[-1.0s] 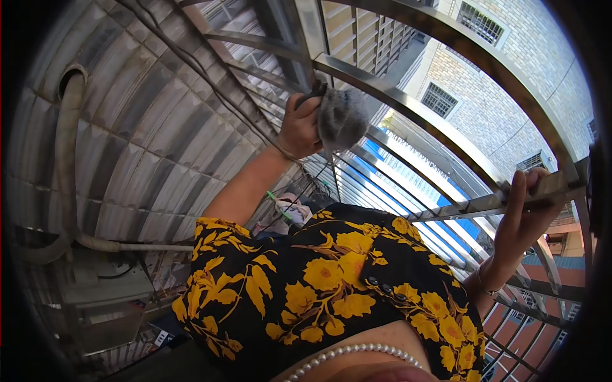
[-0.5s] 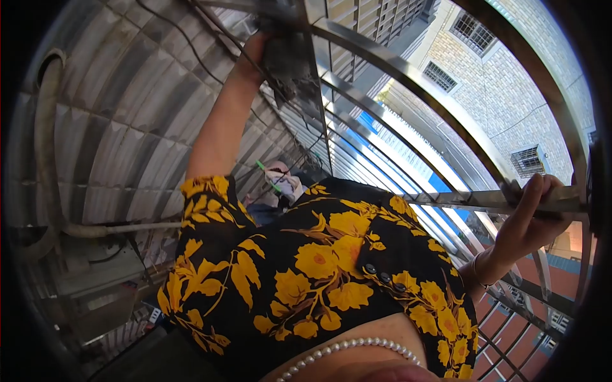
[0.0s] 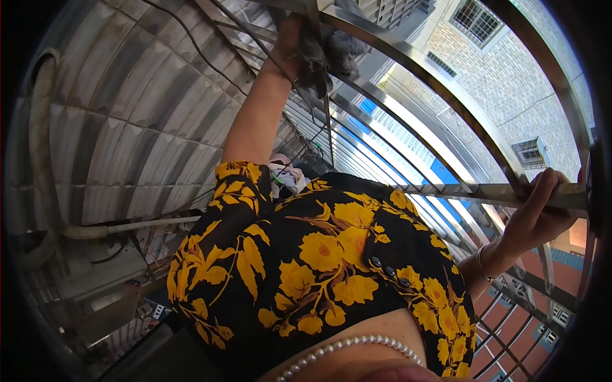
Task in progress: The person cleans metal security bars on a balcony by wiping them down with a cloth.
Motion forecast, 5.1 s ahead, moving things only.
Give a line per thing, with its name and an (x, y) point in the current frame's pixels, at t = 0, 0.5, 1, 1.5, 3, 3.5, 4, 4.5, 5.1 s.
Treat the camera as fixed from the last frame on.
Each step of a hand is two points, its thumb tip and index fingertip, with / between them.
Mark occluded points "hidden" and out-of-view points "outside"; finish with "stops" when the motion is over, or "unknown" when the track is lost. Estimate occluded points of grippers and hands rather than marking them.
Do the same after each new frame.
gray cleaning cloth: (323, 53) (302, 49) (255, 119) (322, 98) (338, 111) (344, 163) (311, 126) (348, 156) (363, 157)
left hand: (298, 1)/(313, 3) (290, 29)/(296, 21) (232, 113)/(239, 104) (339, 94)/(335, 85) (365, 111)/(350, 102) (345, 148)/(339, 141) (325, 106)/(317, 108) (340, 139)/(336, 138) (364, 155)/(359, 151)
right hand: (551, 166)/(545, 177) (549, 168)/(548, 180) (541, 173)/(552, 175) (539, 184)/(569, 165) (538, 206)/(549, 179) (544, 203)/(554, 175) (548, 197)/(552, 185) (541, 198)/(549, 183) (540, 199)/(550, 184)

